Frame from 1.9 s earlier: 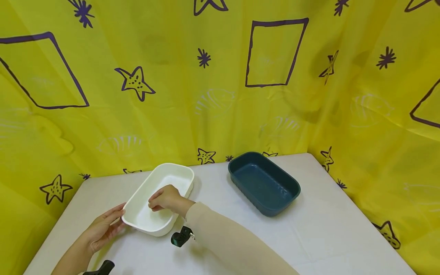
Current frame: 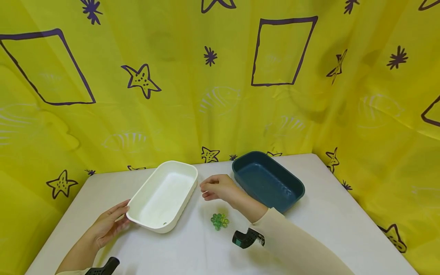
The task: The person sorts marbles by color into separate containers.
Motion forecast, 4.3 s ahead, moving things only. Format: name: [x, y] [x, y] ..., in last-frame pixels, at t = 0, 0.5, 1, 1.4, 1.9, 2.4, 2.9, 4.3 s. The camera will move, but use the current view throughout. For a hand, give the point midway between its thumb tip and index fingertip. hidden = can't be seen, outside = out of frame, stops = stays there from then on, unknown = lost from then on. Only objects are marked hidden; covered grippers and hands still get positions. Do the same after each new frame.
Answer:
right hand: [204, 188] [224, 202] [226, 212] [225, 215] [225, 216] [225, 216] [225, 216] [226, 211]

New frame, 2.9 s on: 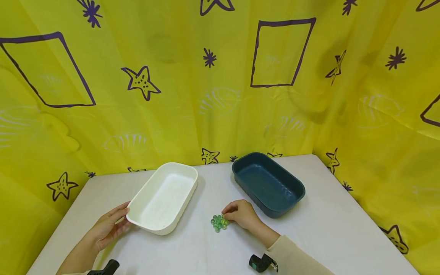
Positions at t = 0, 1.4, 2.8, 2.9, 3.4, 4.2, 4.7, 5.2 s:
yellow glass marble: [224, 216] [223, 213] [212, 205] [211, 204] [204, 201] [191, 199] [185, 198] [179, 200]
right hand: [226, 217] [226, 213] [214, 205] [213, 205] [206, 202] [193, 199] [187, 198] [181, 200]

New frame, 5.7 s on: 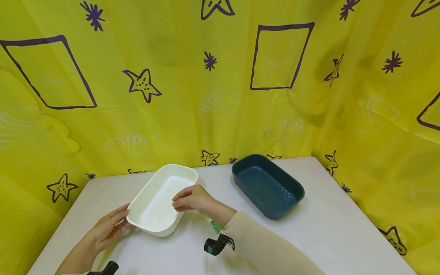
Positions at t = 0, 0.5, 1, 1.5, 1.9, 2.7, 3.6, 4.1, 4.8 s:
yellow glass marble: [173, 204] [167, 210] [160, 214] [157, 212] [159, 207] [156, 207] [159, 225] stops
right hand: [176, 204] [170, 208] [164, 213] [160, 211] [159, 207] [156, 209] [158, 200] [182, 191] [217, 211]

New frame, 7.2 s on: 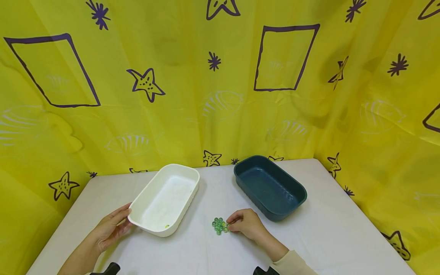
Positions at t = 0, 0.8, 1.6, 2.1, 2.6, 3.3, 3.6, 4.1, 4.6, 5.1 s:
yellow glass marble: [228, 225] [228, 225] [228, 224] [229, 223] [228, 220] [223, 214] [220, 210] [214, 206] [209, 203] [202, 202]
right hand: [231, 228] [230, 227] [232, 225] [232, 223] [231, 219] [226, 214] [223, 210] [217, 206] [212, 202] [205, 201]

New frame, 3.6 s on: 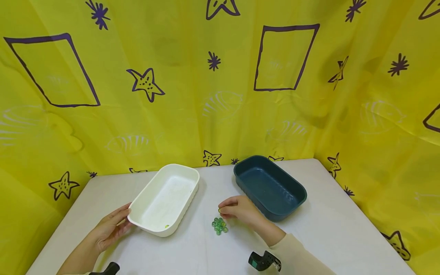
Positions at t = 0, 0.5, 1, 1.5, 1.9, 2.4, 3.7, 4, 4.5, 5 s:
yellow glass marble: [219, 210] [213, 206] [207, 203] [201, 201] [193, 201] [184, 202] [166, 205] [163, 204] [159, 203] [157, 202]
right hand: [223, 210] [217, 206] [212, 202] [204, 201] [197, 200] [189, 201] [172, 205] [170, 204] [165, 203] [162, 203]

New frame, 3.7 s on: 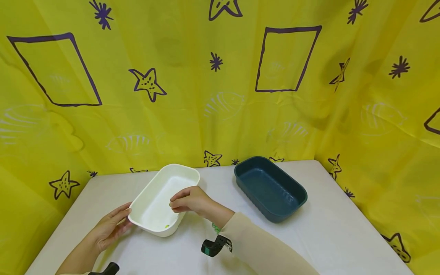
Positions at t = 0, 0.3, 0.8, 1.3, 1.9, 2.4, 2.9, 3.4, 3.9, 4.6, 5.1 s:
yellow glass marble: [170, 204] [168, 204] [163, 203] [161, 202] [157, 202] [154, 217] [154, 217] [154, 217] hidden hidden hidden
right hand: [173, 205] [171, 204] [166, 203] [163, 203] [159, 205] [158, 204] [175, 190] [209, 198] [228, 221] [228, 231] [228, 232]

